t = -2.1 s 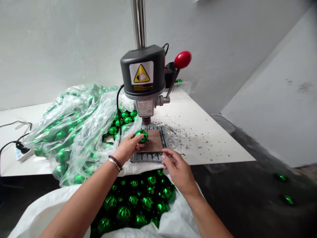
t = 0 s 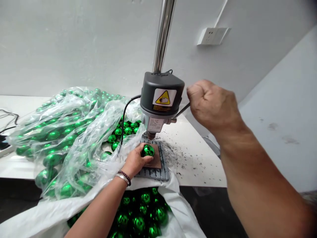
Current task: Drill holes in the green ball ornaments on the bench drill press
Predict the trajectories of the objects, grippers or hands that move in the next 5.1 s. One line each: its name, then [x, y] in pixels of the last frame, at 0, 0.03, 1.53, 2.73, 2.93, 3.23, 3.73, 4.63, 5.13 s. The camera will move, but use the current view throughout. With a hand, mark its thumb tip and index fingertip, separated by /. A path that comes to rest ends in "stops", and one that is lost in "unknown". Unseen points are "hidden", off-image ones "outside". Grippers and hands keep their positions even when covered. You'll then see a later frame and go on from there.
drill press lever with red knob: [197, 99] [198, 101] [190, 151] [206, 105] [207, 105] [205, 110] stops
shiny green ball ornament: [148, 151] [148, 151] [148, 151] [135, 237] stops
shiny green ball ornament: hidden hidden hidden hidden hidden [118, 144] [135, 148] [137, 151] [143, 150]
left hand: [152, 158]/[150, 147] [152, 158]/[150, 147] [151, 158]/[149, 148] [117, 144]/[114, 145] [117, 150]/[117, 146] [117, 149]/[123, 141] [134, 147]/[136, 140] [137, 147]/[140, 149] [147, 150]/[145, 147]
right hand: [191, 85]/[187, 97] [192, 86]/[188, 98] [184, 144]/[185, 144] [195, 99]/[194, 103] [196, 101]/[193, 105] [194, 105]/[194, 108] [193, 103]/[193, 108] [197, 103]/[193, 107] [199, 102]/[197, 108]

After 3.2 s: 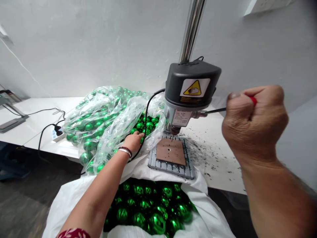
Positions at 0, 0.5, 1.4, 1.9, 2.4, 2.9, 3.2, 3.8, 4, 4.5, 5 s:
drill press lever with red knob: [251, 101] [245, 102] [246, 100] [246, 99] [247, 100] [248, 100] [249, 99] [248, 99] [249, 99] [247, 100] [250, 109]
shiny green ball ornament: [140, 138] [158, 142] [160, 146] [165, 146] [166, 145] [163, 143] [165, 143] [168, 144] [167, 143] [171, 147] [171, 147]
left hand: [139, 142]/[145, 136] [157, 141]/[158, 135] [160, 142]/[162, 144] [171, 146]/[168, 144] [171, 146]/[167, 142] [168, 147]/[165, 141] [169, 147]/[167, 141] [172, 151]/[168, 137] [172, 151]/[168, 137] [176, 151]/[172, 140] [177, 152]/[172, 144]
right hand: [234, 96]/[234, 99] [233, 93]/[233, 100] [239, 93]/[232, 98] [241, 91]/[238, 99] [242, 93]/[233, 98] [241, 92]/[241, 101] [246, 93]/[247, 103] [246, 93]/[248, 103] [245, 93]/[248, 103] [237, 93]/[240, 100] [238, 102]/[239, 108]

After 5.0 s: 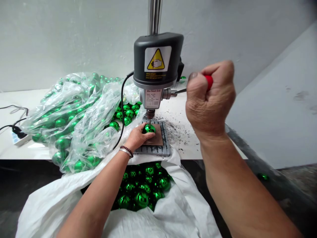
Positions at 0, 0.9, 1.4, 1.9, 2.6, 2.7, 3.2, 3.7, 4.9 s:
drill press lever with red knob: [208, 81] [195, 114] [206, 60] [207, 62] [207, 65] [207, 63] [204, 53] [206, 49] [207, 50]
shiny green ball ornament: [150, 130] [149, 130] [148, 142] hidden hidden hidden hidden hidden hidden
shiny green ball ornament: hidden hidden hidden hidden [113, 133] [108, 127] [139, 130] [143, 129] [149, 130]
left hand: [154, 134]/[151, 127] [154, 135]/[151, 129] [150, 151]/[150, 140] unknown
right hand: [196, 73]/[198, 81] [186, 111]/[186, 113] [196, 53]/[195, 62] [194, 56]/[193, 63] [194, 58]/[194, 66] [193, 57]/[194, 66] [192, 48]/[195, 58] [193, 44]/[201, 54] [194, 43]/[202, 55]

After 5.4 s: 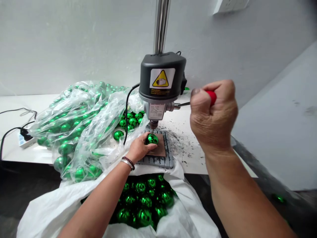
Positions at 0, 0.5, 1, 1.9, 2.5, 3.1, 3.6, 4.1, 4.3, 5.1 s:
drill press lever with red knob: [210, 98] [206, 115] [198, 131] [209, 90] [211, 94] [208, 97] [208, 83] [205, 66] [206, 65] [212, 87]
shiny green ball ornament: hidden hidden hidden hidden [122, 132] [115, 127] [144, 140] [147, 139] [150, 139] [152, 139]
left hand: [155, 145]/[152, 134] [156, 145]/[153, 136] [155, 146]/[152, 135] [122, 135]/[126, 132] [126, 133]/[123, 131] [111, 123]/[116, 123] [148, 145]/[143, 135] [150, 145]/[148, 134] [152, 146]/[151, 133] [157, 146]/[155, 136]
right hand: [196, 89]/[200, 94] [195, 109]/[197, 112] [187, 126]/[189, 125] [196, 84]/[200, 89] [198, 87]/[198, 93] [197, 90]/[198, 94] [195, 76]/[197, 83] [197, 59]/[192, 67] [197, 59]/[193, 68] [200, 81]/[204, 86]

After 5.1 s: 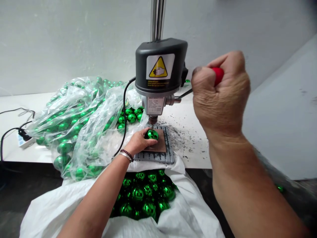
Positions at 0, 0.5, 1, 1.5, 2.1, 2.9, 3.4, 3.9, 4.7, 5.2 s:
drill press lever with red knob: [216, 75] [209, 108] [202, 122] [197, 129] [214, 82] [213, 88] [212, 90] [210, 90] [206, 88] [213, 86]
shiny green ball ornament: [152, 136] [152, 136] [152, 136] [152, 136] [145, 197] hidden hidden hidden hidden hidden
shiny green ball ornament: hidden hidden hidden hidden hidden hidden [116, 122] [133, 138] [96, 107] hidden
left hand: [157, 142]/[154, 132] [157, 142]/[155, 134] [157, 142]/[154, 134] [157, 142]/[154, 134] [124, 129]/[127, 127] [129, 132]/[128, 121] [117, 122]/[116, 114] [136, 152]/[136, 122] [102, 100]/[102, 104] [126, 56]/[123, 54]
right hand: [202, 70]/[206, 75] [196, 103]/[199, 105] [190, 115]/[193, 118] [188, 119]/[191, 120] [199, 78]/[200, 81] [200, 81]/[199, 86] [198, 81]/[199, 86] [196, 83]/[198, 88] [194, 76]/[194, 86] [199, 76]/[198, 86]

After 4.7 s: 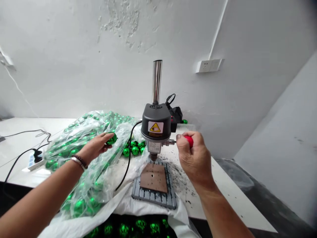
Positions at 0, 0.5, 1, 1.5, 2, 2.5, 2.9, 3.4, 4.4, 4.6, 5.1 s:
drill press lever with red knob: [188, 141] [191, 141] [192, 141] [192, 141] [192, 142] [193, 142] [193, 142] [193, 143] [193, 143] [194, 143] [193, 157]
shiny green ball ornament: hidden hidden [129, 151] [125, 157] [139, 168] [147, 169] [150, 169] [152, 170] stops
left hand: [116, 134]/[115, 137] [138, 108]/[136, 105] [127, 156]/[131, 149] [125, 156]/[126, 151] [139, 166]/[141, 161] [151, 173]/[148, 164] [153, 177]/[151, 163] [154, 176]/[152, 164] [157, 179]/[155, 167] stops
right hand: [178, 134]/[181, 137] [181, 135]/[184, 138] [179, 136]/[184, 138] [182, 136]/[185, 138] [182, 136]/[184, 137] [184, 135]/[186, 139] [185, 136]/[186, 139] [185, 137]/[188, 140] [184, 137]/[186, 141] [185, 136]/[186, 140] [183, 150]/[185, 152]

